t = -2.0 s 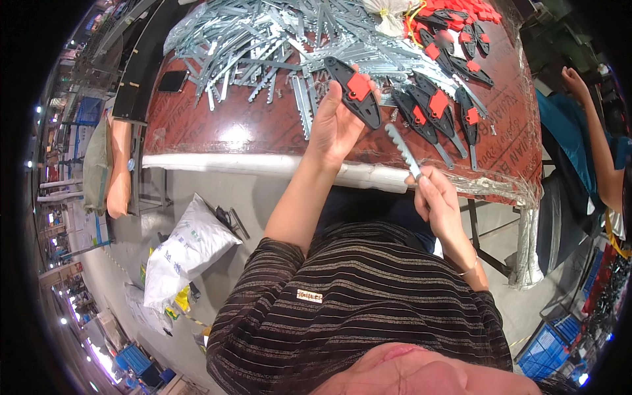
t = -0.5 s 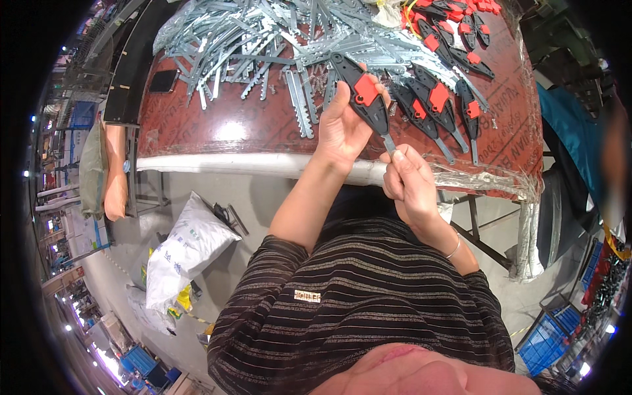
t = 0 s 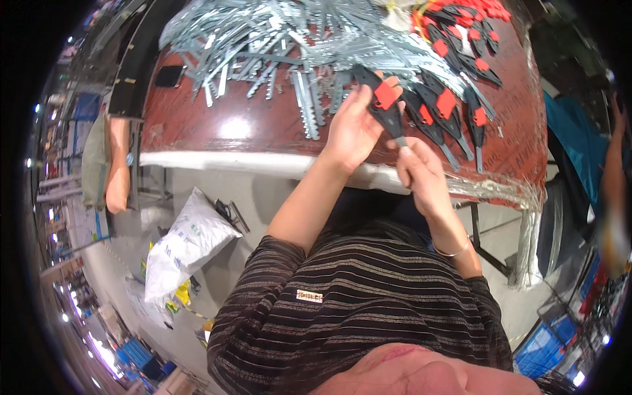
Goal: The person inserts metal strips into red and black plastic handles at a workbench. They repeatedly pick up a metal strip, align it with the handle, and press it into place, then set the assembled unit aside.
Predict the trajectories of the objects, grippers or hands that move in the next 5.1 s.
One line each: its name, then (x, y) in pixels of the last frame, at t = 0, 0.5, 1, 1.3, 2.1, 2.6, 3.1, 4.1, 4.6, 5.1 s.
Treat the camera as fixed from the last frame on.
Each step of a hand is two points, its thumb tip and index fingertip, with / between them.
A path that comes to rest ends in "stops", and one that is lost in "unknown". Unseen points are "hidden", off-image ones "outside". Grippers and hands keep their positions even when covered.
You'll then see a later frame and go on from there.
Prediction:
black and red plastic handle: (380, 101) (444, 101) (446, 106) stops
black and red plastic handle: (443, 49) (443, 49) (443, 49) (445, 52) (389, 83) (378, 87) (409, 104) (448, 99) (461, 107) (460, 105)
notched metal strip: hidden hidden (414, 108) (479, 122) (427, 140) (418, 150) (427, 160) hidden hidden hidden
left hand: (363, 84)/(381, 75) (263, 61)/(254, 51) (381, 92)/(396, 93) (436, 50)/(454, 26) (391, 86)/(402, 78) (381, 97)/(387, 81) (382, 94)/(412, 88) (347, 81)/(339, 57) (247, 67)/(243, 63) (426, 151)/(426, 153)
right hand: (406, 147)/(391, 148) (429, 137)/(445, 115) (441, 127)/(449, 103) (478, 148)/(464, 151) (435, 167)/(421, 170) (430, 178)/(419, 181) (432, 168)/(415, 173) (457, 137)/(458, 123) (465, 146)/(480, 130) (452, 142)/(440, 136)

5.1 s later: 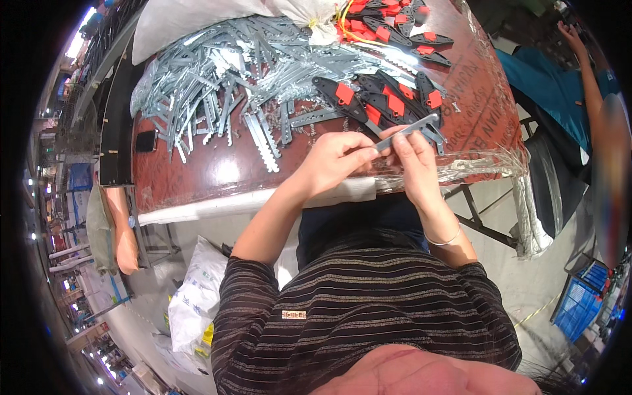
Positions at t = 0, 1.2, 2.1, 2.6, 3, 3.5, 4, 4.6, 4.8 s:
black and red plastic handle: hidden (325, 86) (312, 121) (331, 124) (319, 132) (312, 135) (345, 100) stops
notched metal strip: (405, 131) (399, 142) (359, 165) (368, 172) (366, 176) (349, 174) (376, 145) hidden hidden
left hand: (375, 154)/(377, 156) (321, 58)/(335, 57) (294, 106)/(305, 96) (307, 118)/(341, 101) (299, 134)/(327, 107) (293, 135)/(321, 109) (255, 107)/(238, 94) (222, 137)/(222, 127) (371, 147)/(378, 142)
right hand: (398, 136)/(385, 135) (404, 165)/(388, 148) (368, 184)/(358, 177) (373, 174)/(357, 172) (375, 186)/(358, 168) (353, 172)/(336, 162) (363, 146)/(367, 120) (357, 158)/(360, 130) (381, 133)/(363, 131)

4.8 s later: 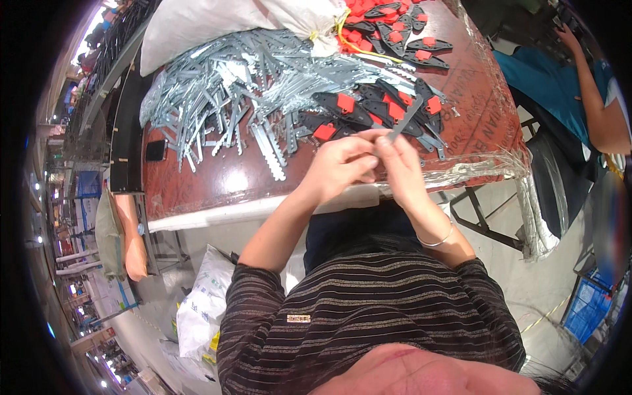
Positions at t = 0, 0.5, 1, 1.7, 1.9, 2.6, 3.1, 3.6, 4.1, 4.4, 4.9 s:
black and red plastic handle: (392, 39) (404, 33) (380, 68) (351, 107) (373, 121) (352, 125) (350, 127) (376, 103) (375, 102) (375, 102) hidden
notched metal strip: (405, 119) (431, 131) (412, 134) (393, 159) (399, 164) (390, 171) (394, 163) (417, 134) (416, 132) (415, 131) hidden
left hand: (372, 154)/(380, 149) (406, 51)/(386, 36) (383, 79)/(387, 75) (369, 118)/(368, 109) (389, 137)/(387, 127) (338, 131)/(374, 108) (338, 117)/(362, 103) (225, 123)/(212, 121) (220, 128)/(212, 128) (208, 136)/(205, 141) (379, 120)/(384, 113)
right hand: (382, 140)/(365, 139) (437, 152)/(426, 152) (422, 157)/(407, 156) (403, 175)/(393, 178) (404, 167)/(393, 166) (396, 174)/(391, 159) (392, 164)/(386, 146) (414, 140)/(418, 109) (400, 156)/(400, 133) (402, 169)/(402, 148) (420, 164)/(413, 157)

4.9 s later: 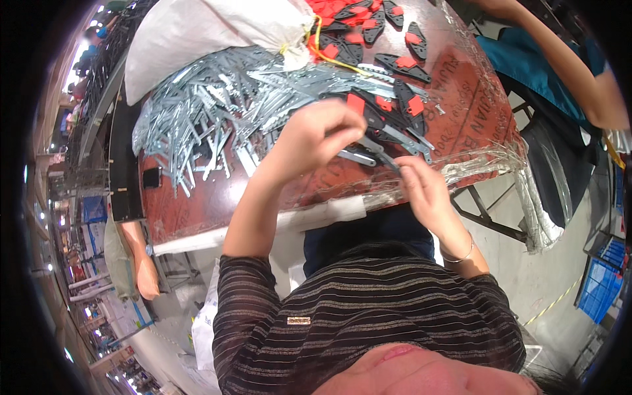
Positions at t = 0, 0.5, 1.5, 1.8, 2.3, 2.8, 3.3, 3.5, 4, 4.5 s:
black and red plastic handle: (403, 66) (406, 63) (324, 133) (344, 149) (344, 129) (372, 98) (381, 89) (381, 89) hidden hidden
notched metal strip: (379, 152) (433, 139) (374, 184) (378, 187) hidden hidden hidden hidden hidden hidden
black and red plastic handle: hidden hidden hidden hidden hidden hidden hidden hidden (339, 51) (310, 79)
notched metal strip: hidden hidden hidden hidden hidden hidden (338, 149) (392, 141) (439, 135) (463, 132)
left hand: (354, 133)/(359, 125) (400, 73)/(403, 53) (282, 108)/(323, 112) (303, 115)/(344, 134) (290, 108)/(322, 101) (204, 128)/(195, 131) (285, 149)/(298, 140) (345, 117)/(356, 99) (327, 62)/(340, 43) (298, 93)/(297, 77)
right hand: (404, 172)/(396, 164) (443, 166)/(432, 159) (392, 205)/(382, 203) (381, 193)/(380, 199) (381, 160)/(380, 144) (405, 134)/(405, 113) (374, 172)/(372, 140) (410, 163)/(412, 151) (449, 156)/(447, 153) (454, 149)/(452, 147)

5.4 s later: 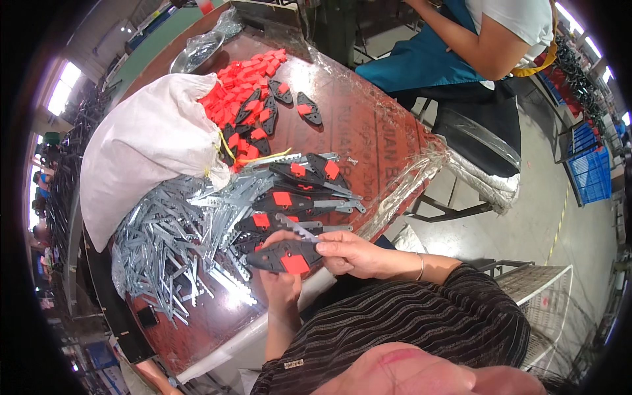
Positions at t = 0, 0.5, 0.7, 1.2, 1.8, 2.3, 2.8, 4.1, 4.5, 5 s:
black and red plastic handle: (286, 259) (270, 238) (264, 237) (275, 236) (304, 208) (283, 227) (291, 254) (276, 250) (271, 246) (281, 247)
notched metal strip: (297, 229) (328, 230) (329, 242) (328, 216) (347, 175) (313, 204) (313, 241) (329, 259) stops
left hand: (285, 265)/(281, 232) (237, 243)/(264, 212) (235, 245)/(261, 214) (289, 251)/(269, 217) (297, 236)/(267, 201) (270, 245)/(274, 207) (282, 263)/(284, 229) (265, 260)/(277, 229) (260, 255)/(267, 226) (259, 246)/(266, 221)
right hand: (319, 244)/(321, 254) (348, 243)/(337, 254) (351, 254)/(342, 265) (339, 240)/(336, 244) (347, 207)/(343, 200) (324, 235)/(321, 227) (327, 257)/(328, 264) (332, 258)/(328, 260) (336, 259)/(330, 264) (332, 263)/(324, 269)

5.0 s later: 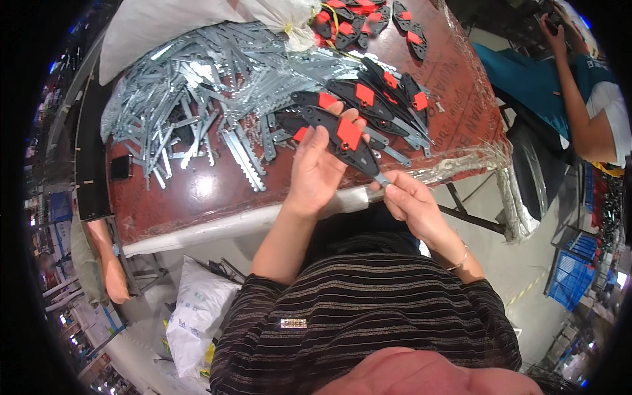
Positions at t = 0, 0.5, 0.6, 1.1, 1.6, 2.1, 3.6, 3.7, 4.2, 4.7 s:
black and red plastic handle: (342, 139) (315, 170) (312, 165) (310, 145) (334, 134) (320, 113) (305, 108) (300, 111) (327, 117) (345, 90)
notched metal strip: (382, 181) (362, 203) (363, 193) (360, 173) (348, 183) (337, 179) (320, 177) (323, 177) (351, 190) hidden
bunch of assembled black and red handles: (387, 91) (387, 91) (377, 93) (391, 86) (372, 104) (359, 100) (374, 73) (381, 78) (400, 93) (385, 106)
left hand: (321, 125)/(337, 105) (308, 161)/(316, 149) (304, 155)/(314, 144) (308, 134)/(315, 126) (342, 125)/(337, 119) (342, 121)/(334, 117) (332, 124)/(319, 110) (328, 126)/(318, 111) (359, 128)/(350, 113) (341, 112)/(348, 99)
right hand: (387, 186)/(373, 188) (383, 121)/(404, 81) (374, 120)/(394, 77) (395, 97)/(411, 77) (371, 127)/(395, 90) (369, 123)/(385, 81) (362, 102)/(387, 75) (366, 100)/(390, 75) (377, 115)/(390, 92) (355, 136)/(362, 104)

